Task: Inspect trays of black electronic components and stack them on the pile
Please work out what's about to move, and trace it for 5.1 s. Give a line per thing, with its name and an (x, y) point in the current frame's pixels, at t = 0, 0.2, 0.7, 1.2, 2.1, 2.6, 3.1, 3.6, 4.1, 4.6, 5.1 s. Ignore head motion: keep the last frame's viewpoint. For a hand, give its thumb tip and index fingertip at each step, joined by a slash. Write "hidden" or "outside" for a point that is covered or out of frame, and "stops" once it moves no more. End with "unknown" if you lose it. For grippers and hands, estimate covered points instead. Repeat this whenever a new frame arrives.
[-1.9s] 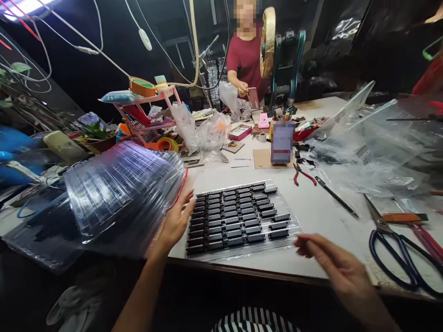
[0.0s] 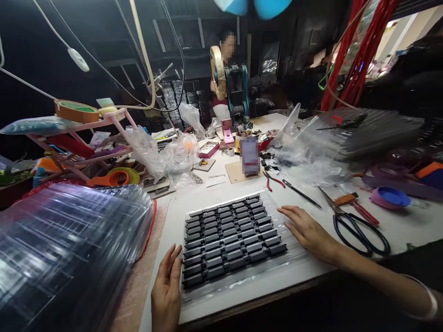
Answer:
clear plastic tray of black components: (237, 243) (235, 242) (238, 243) (236, 238) (240, 235) (238, 228) (238, 228) (235, 226) (236, 228) stops
left hand: (178, 259)/(174, 245) (178, 256)/(172, 244) (181, 259)/(174, 244) (182, 259)/(176, 245) (184, 229)/(182, 221) (174, 226)/(175, 216) (167, 230)/(167, 217) (166, 228)/(166, 216) (167, 228)/(167, 216) (164, 231)/(165, 217) (165, 231)/(166, 218)
right hand: (287, 221)/(276, 210) (292, 224)/(276, 207) (291, 233)/(272, 216) (281, 219)/(268, 204) (272, 198)/(277, 204) (276, 198)/(281, 202) (277, 196)/(282, 202) (276, 195)/(278, 201) (276, 196)/(280, 203) (277, 198)/(277, 202) (276, 199)/(276, 202)

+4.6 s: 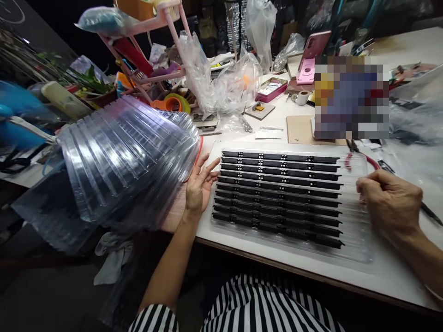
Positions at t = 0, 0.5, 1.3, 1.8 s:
clear plastic tray of black components: (284, 197) (281, 197) (274, 199) (275, 201)
left hand: (207, 168)/(209, 155) (208, 168)/(210, 156) (221, 177)/(216, 162) (210, 214)/(204, 196)
right hand: (361, 183)/(359, 188) (358, 183)/(353, 186) (342, 186)/(340, 194) (352, 226)/(348, 212)

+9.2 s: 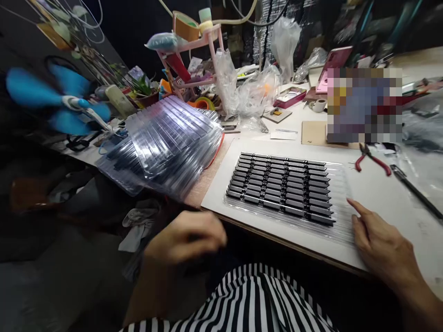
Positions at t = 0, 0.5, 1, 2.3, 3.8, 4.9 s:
clear plastic tray of black components: (284, 189) (287, 185) (287, 182) (291, 186) (332, 202) (287, 192)
clear ribbed plastic tray: (168, 136) (168, 136) (168, 136) (168, 136) (154, 132) (288, 184)
left hand: (221, 220)/(226, 214) (231, 189)/(231, 178) (237, 162)/(238, 157) (235, 158)/(236, 154) (250, 167)/(251, 153) (237, 171)/(240, 164)
right hand: (353, 217)/(349, 199) (351, 218)/(345, 200) (350, 194)/(347, 186) (350, 190)/(345, 184) (300, 207)/(291, 192) (353, 190)/(353, 179)

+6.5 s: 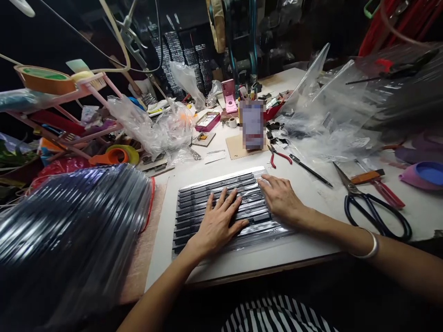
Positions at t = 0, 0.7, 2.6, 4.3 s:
clear plastic tray of black components: (225, 217) (225, 217) (220, 234) (256, 134)
clear ribbed plastic tray: (225, 212) (226, 210) (219, 218) (227, 223)
left hand: (246, 220)/(244, 198) (266, 209)/(253, 199) (127, 256)/(142, 241) (131, 252)/(144, 239)
right hand: (265, 191)/(256, 182) (267, 189)/(258, 177) (309, 223)/(293, 205) (320, 185)/(307, 164)

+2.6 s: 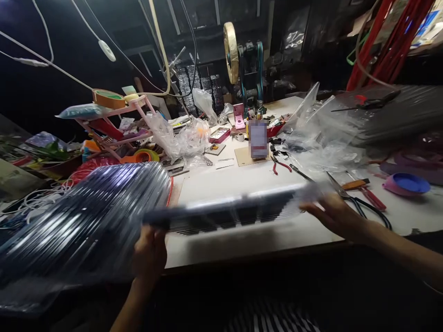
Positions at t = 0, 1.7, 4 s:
clear plastic tray of black components: (232, 216) (262, 145) (273, 150)
clear ribbed plastic tray: (232, 203) (233, 215) (233, 215)
left hand: (159, 228)/(167, 222) (159, 228)/(166, 223) (218, 232)/(216, 213)
right hand: (301, 206)/(289, 195) (309, 180)/(301, 167) (308, 204)/(308, 198)

